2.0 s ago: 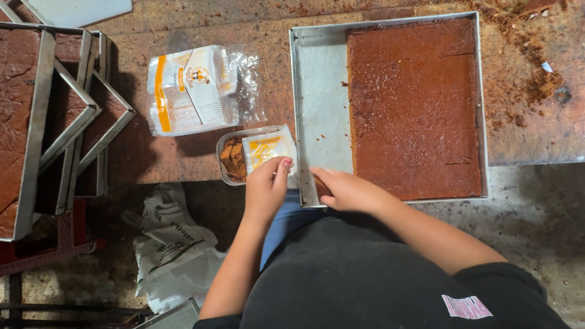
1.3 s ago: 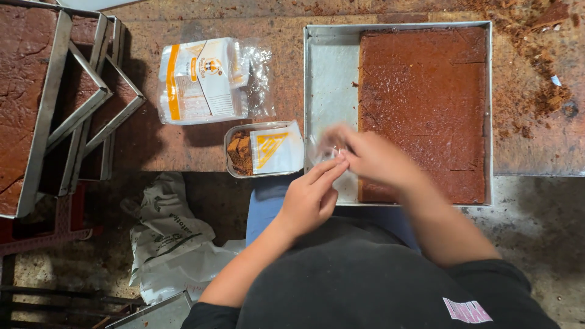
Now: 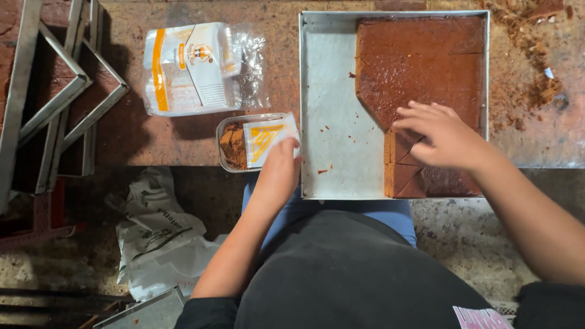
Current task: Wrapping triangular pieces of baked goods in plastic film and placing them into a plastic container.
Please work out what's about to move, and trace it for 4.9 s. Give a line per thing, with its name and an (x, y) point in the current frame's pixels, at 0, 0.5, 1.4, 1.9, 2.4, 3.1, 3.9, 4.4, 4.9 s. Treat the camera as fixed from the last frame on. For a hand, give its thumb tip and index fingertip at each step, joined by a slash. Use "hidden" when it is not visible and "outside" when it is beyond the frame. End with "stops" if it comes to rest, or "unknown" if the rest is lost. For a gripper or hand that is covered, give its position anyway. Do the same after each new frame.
triangular brown cake piece: (409, 135) (391, 104) hidden hidden hidden hidden hidden hidden hidden
triangular brown cake piece: (397, 149) (397, 149) (398, 137) (338, 153) (345, 138) hidden hidden hidden hidden
triangular brown cake piece: hidden hidden hidden hidden hidden (400, 182) (400, 182) (394, 168) (300, 146)
clear wrapper with yellow print: hidden hidden (273, 136) (304, 145) (352, 151) hidden hidden hidden hidden
clear wrapper with yellow print: hidden hidden hidden hidden hidden hidden (273, 138) (273, 135) (299, 133)
left hand: (299, 158)/(296, 144) (296, 147)/(292, 140) (289, 146)/(290, 146) (314, 165)/(324, 134) (357, 196)/(382, 176) (293, 163)/(292, 164) (294, 163)/(293, 159) (290, 150)/(291, 139) (327, 168)/(345, 152)
right hand: (416, 149)/(395, 126) (409, 111)/(402, 91) (383, 157)/(399, 114) (355, 177)/(345, 157) (358, 142)/(365, 106) (430, 149)/(450, 125) (391, 170)/(398, 119) (391, 183)/(394, 157) (328, 170)/(321, 149)

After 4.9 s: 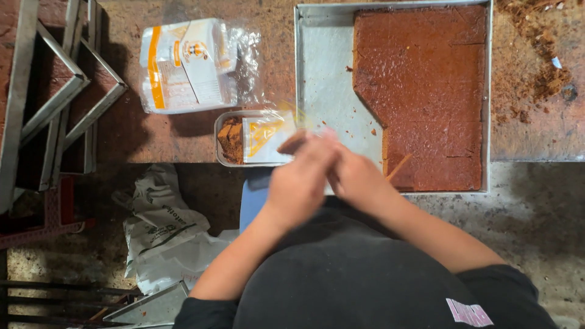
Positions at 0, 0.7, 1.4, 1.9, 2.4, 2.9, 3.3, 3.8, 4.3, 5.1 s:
triangular brown cake piece: hidden hidden hidden (365, 32) (325, 120) (375, 101) (425, 109) stops
left hand: (321, 165)/(339, 149) (287, 153)/(291, 145) (336, 181)/(349, 170) (342, 183)/(354, 166) (342, 179)/(355, 162) (337, 177)/(349, 162) (340, 176)/(349, 164) (339, 178)/(348, 165) (340, 179)/(349, 170) (342, 180)/(348, 172)
right hand: (323, 167)/(316, 145) (395, 176)/(388, 157) (388, 37)/outside (349, 33)/(373, 24) (322, 138)/(322, 102) (379, 114)/(383, 78) (426, 120)/(440, 90) (442, 100)/(443, 87) stops

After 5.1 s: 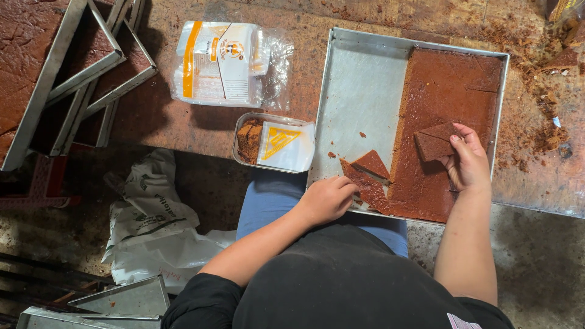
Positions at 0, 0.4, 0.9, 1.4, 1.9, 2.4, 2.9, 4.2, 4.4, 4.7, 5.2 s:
triangular brown cake piece: (436, 143) (436, 143) (436, 142) (360, 150) (386, 132) (335, 140) hidden hidden hidden hidden hidden
triangular brown cake piece: (430, 149) (430, 149) (429, 148) (357, 158) (361, 152) (359, 160) (358, 167) hidden hidden hidden hidden
triangular brown cake piece: (370, 164) (370, 164) (370, 164) (370, 164) (370, 164) (370, 164) (370, 164) (370, 164) (367, 161) (392, 145) (335, 146)
clear wrapper with yellow print: (284, 146) (284, 146) (284, 146) (285, 144) (287, 143) (337, 148) hidden hidden hidden hidden hidden
clear wrapper with yellow print: hidden hidden hidden hidden hidden (286, 147) (288, 144) (412, 73) hidden hidden hidden
clear wrapper with yellow print: hidden hidden hidden hidden hidden hidden hidden (284, 148) (289, 144) (287, 145) (336, 151)
left hand: (349, 196)/(357, 189) (350, 196)/(356, 190) (353, 201)/(365, 185) (311, 168)/(307, 165) (300, 160)/(302, 153) (340, 188)/(361, 179) (301, 161)/(306, 156) (309, 166)/(310, 151) (320, 164)/(312, 159) (307, 163)/(305, 159) (345, 188)/(368, 171)
right hand: (452, 138)/(455, 127) (453, 138)/(455, 128) (451, 137)/(456, 128) (371, 152)/(381, 141) (401, 142)/(404, 125) (360, 155)/(350, 137) (358, 174)/(360, 140) (423, 147)/(417, 107) (356, 170)/(353, 149) (388, 150)/(394, 141) (356, 161)/(362, 149)

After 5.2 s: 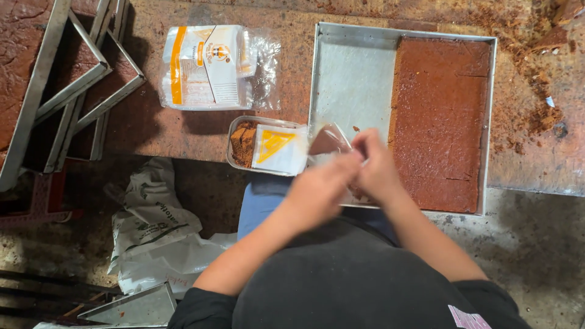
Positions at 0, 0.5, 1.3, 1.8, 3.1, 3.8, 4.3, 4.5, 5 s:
triangular brown cake piece: (353, 176) (351, 174) (353, 149) (340, 154) hidden hidden hidden hidden hidden
triangular brown cake piece: hidden hidden hidden hidden (328, 161) (351, 148) hidden hidden hidden
clear wrapper with yellow print: (279, 149) (279, 143) (279, 145) (339, 158) hidden hidden hidden hidden hidden
clear wrapper with yellow print: hidden hidden hidden (280, 149) (304, 163) (356, 152) hidden hidden hidden
left hand: (340, 185)/(361, 166) (310, 161)/(304, 157) (314, 165)/(327, 146) (343, 187)/(361, 179) (305, 177)/(319, 154) (357, 200)/(382, 181) (343, 190)/(351, 168) (343, 188)/(351, 169) (343, 189)/(354, 177)
right hand: (350, 157)/(355, 144) (359, 195)/(364, 163) (365, 160)/(370, 138) (358, 166)/(343, 152) (344, 170)/(344, 165) (360, 160)/(353, 139) (446, 185)/(462, 167) (463, 219)/(474, 199) (408, 208)/(395, 194)

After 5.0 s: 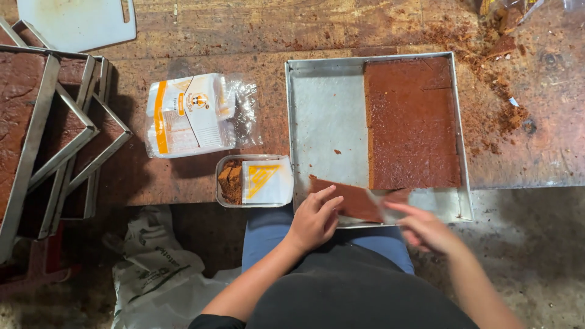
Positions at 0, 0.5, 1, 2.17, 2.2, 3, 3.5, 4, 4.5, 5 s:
triangular brown cake piece: hidden hidden (360, 151) (338, 159) (336, 161) (347, 178) hidden hidden hidden hidden
triangular brown cake piece: hidden hidden hidden (314, 189) (314, 189) (314, 189) (314, 189) (312, 166) hidden hidden
triangular brown cake piece: hidden hidden hidden hidden hidden hidden (330, 197) (330, 197) (330, 197) (321, 175)
clear wrapper with yellow print: (267, 181) (267, 181) (267, 180) (270, 177) (270, 176) (307, 191) (342, 85) hidden hidden hidden
clear wrapper with yellow print: hidden hidden hidden hidden hidden (266, 182) (263, 179) (265, 179) (348, 145) hidden
left hand: (334, 212)/(342, 198) (334, 209)/(342, 201) (289, 194)/(298, 185) (296, 183)/(301, 155) (291, 181)/(297, 154) (321, 213)/(332, 187) (296, 192)/(288, 177) (286, 190)/(294, 182) (299, 187)/(294, 173) (293, 188)/(296, 180)
right hand: (401, 220)/(387, 207) (317, 202)/(302, 179) (367, 156)/(367, 138) (338, 177)/(342, 143) (335, 180)/(339, 147) (344, 189)/(350, 172) (364, 152)/(352, 123) (332, 171)/(322, 157) (369, 169)/(340, 147) (331, 181)/(331, 168)

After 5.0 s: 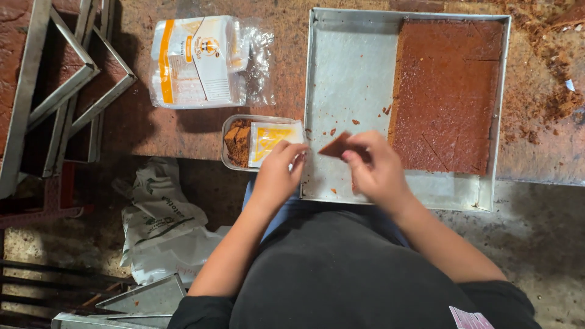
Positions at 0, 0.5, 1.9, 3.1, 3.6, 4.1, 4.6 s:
triangular brown cake piece: (374, 187) (374, 187) (380, 177) hidden hidden hidden hidden
triangular brown cake piece: hidden (392, 186) hidden (398, 178) (377, 174) (332, 144) hidden
clear wrapper with yellow print: (276, 143) (367, 60) hidden hidden hidden hidden hidden
clear wrapper with yellow print: hidden hidden hidden (276, 142) (277, 139) (333, 149) hidden
left hand: (304, 157)/(308, 149) (304, 159)/(301, 142) (301, 154)/(301, 153) (285, 157)/(290, 152) (299, 158)/(287, 156) (344, 191)/(364, 175) (302, 168)/(292, 165)
right hand: (346, 154)/(348, 140) (393, 112)/(398, 69) (375, 200)/(384, 193) (397, 193)/(411, 175) (386, 176)/(387, 167) (350, 156)/(359, 141) (394, 177)/(419, 136)

